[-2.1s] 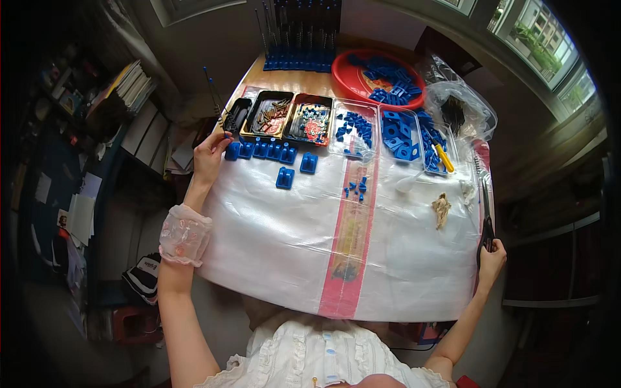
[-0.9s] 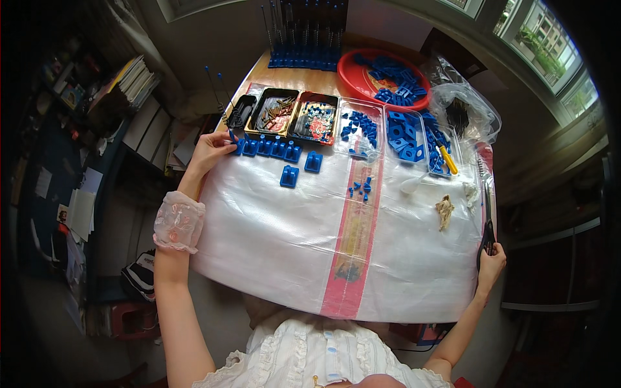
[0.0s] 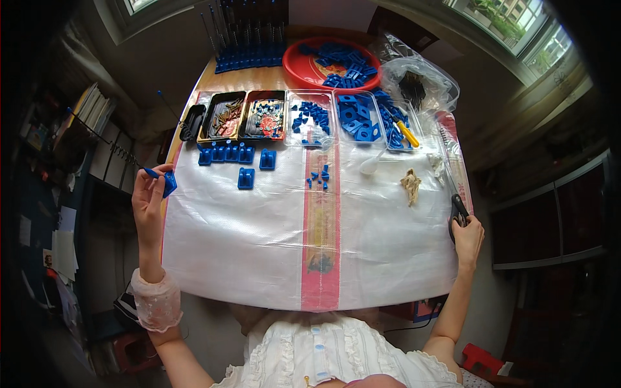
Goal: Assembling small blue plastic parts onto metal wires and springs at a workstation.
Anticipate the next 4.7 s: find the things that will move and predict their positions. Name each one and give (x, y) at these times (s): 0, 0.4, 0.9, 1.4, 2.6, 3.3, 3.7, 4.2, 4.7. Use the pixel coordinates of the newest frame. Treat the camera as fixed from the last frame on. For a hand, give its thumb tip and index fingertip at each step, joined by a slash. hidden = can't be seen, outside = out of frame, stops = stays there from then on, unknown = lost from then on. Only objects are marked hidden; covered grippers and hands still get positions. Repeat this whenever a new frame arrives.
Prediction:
coiled antenna with blue base and tip: (124, 155) (274, 191) (350, 211) (369, 225) (374, 232) (154, 187) (164, 135) (175, 128) (173, 126)
left hand: (162, 176)/(165, 177) (278, 240)/(283, 236) (322, 250)/(327, 255) (338, 251)/(339, 259) (337, 257)/(334, 266) (192, 201)/(198, 199) (185, 153)/(187, 150) (194, 152)/(195, 146) (182, 153)/(178, 144)
right hand: (456, 219)/(464, 222) (452, 220)/(461, 222) (412, 220)/(413, 209) (349, 241)/(343, 240) (351, 245)/(345, 247) (360, 240)/(349, 226) (355, 246)/(343, 231) stops

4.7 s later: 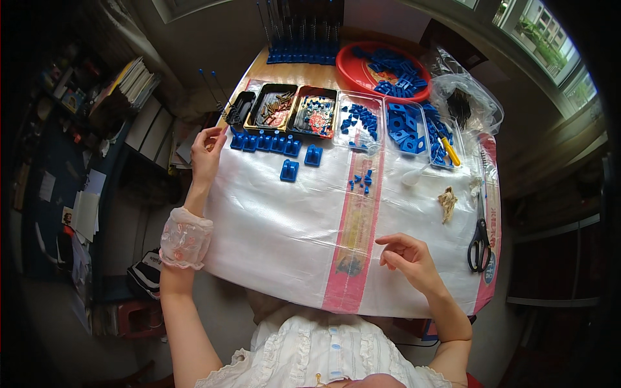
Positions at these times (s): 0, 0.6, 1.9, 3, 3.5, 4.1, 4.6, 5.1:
blue square plastic base: (289, 171) (289, 171) (289, 171) (336, 204) (348, 219) (346, 220) (344, 219) (349, 219)
row of three blue plastic bases: (278, 145) (279, 144) (311, 154) stops
left hand: (226, 137)/(222, 128) (270, 139)/(270, 125) (306, 145)/(307, 137) (330, 204)/(336, 201) (342, 225)/(348, 212) stops
right hand: (385, 255)/(377, 242) (383, 258)/(374, 247) (378, 260)/(370, 251) (407, 252)/(400, 241) (364, 227)/(361, 216) (349, 218)/(347, 213) (349, 219)/(348, 211) (478, 130)/(479, 131)

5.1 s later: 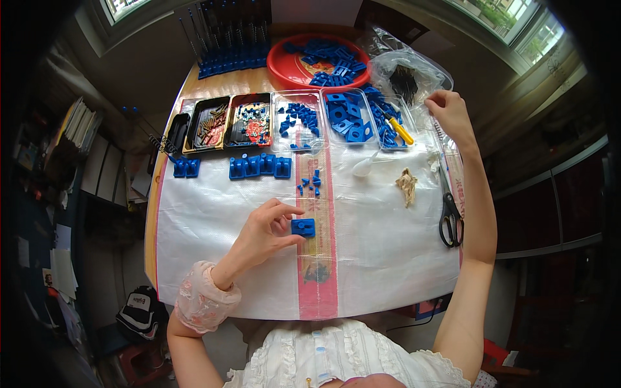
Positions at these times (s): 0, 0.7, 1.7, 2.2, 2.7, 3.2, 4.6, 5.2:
blue square plastic base: (303, 228) (300, 231) (300, 227) (300, 228) (297, 227) (297, 220) stops
black coiled spring wire: hidden hidden (326, 183) (315, 203) (307, 205) (368, 167) (414, 229) (396, 218)
tiny blue plastic cap: hidden (299, 230) (299, 221) (300, 220) (299, 220) (297, 213) hidden hidden
left hand: (299, 237)/(303, 219) (295, 233)/(301, 227) (299, 227)/(301, 220) (298, 226)/(300, 218) (298, 225)/(301, 217) (296, 221)/(298, 211) (334, 242)/(339, 238) (332, 243)/(334, 238)
right hand: (425, 104)/(426, 104) (402, 86)/(407, 81) (310, 214)/(313, 208) (303, 221)/(305, 214) (301, 221)/(302, 217) (334, 193)/(336, 188) (369, 236)/(372, 234) (362, 233)/(362, 231)

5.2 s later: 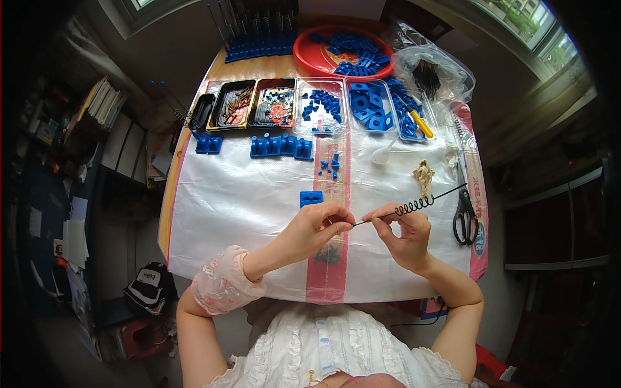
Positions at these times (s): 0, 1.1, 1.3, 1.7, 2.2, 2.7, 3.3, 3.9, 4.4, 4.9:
black coiled spring wire: (411, 206) (394, 193) (389, 197) (339, 216) (304, 186) (297, 180) (295, 178) (286, 174) (288, 176) (290, 179)
small white glue bottle: (380, 156) (380, 156) (380, 156) (380, 156) (380, 156) (381, 154) (438, 172) (430, 185) (424, 194) (421, 196)
left hand: (346, 225)/(349, 221) (309, 206)/(307, 185) (308, 204)/(306, 183) (340, 230)/(348, 211) (314, 195)/(314, 182) (309, 188)/(308, 177) (304, 185)/(304, 176) (293, 176)/(294, 173) (295, 178)/(295, 175) (298, 182)/(298, 179)
right hand: (377, 218)/(376, 215) (377, 206)/(382, 205) (378, 209)/(383, 208) (365, 221)/(367, 219) (389, 175)/(402, 154) (377, 160)/(385, 148) (446, 173)/(435, 170) (439, 179)/(436, 183) (429, 190)/(429, 193) (425, 190)/(426, 196)

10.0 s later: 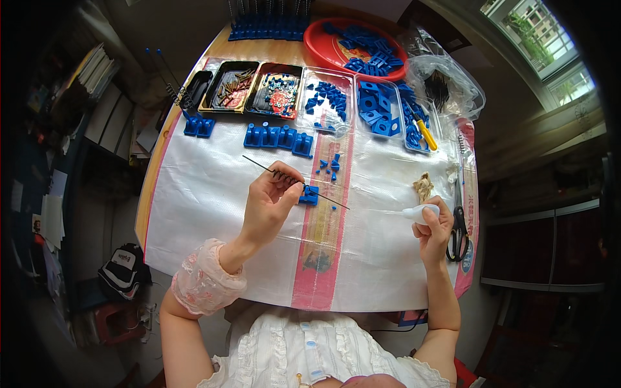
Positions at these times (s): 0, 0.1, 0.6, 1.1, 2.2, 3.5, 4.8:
black coiled spring wire: (289, 178) (289, 178) (289, 179) (289, 178) (301, 188) (350, 158) (375, 166)
small white glue bottle: (420, 213) (420, 213) (422, 213) (421, 213) (435, 196) (387, 167) hidden
left hand: (298, 183)/(299, 181) (299, 185)/(300, 181) (300, 185)/(301, 181) (300, 186)/(301, 182) (313, 197)/(312, 192) (357, 174)/(352, 164) (375, 181)/(371, 167)
right hand: (426, 207)/(425, 214) (426, 207)/(425, 214) (426, 208)/(425, 214) (427, 207)/(425, 214) (439, 199)/(437, 191) (382, 172)/(393, 171) (361, 190)/(360, 184)

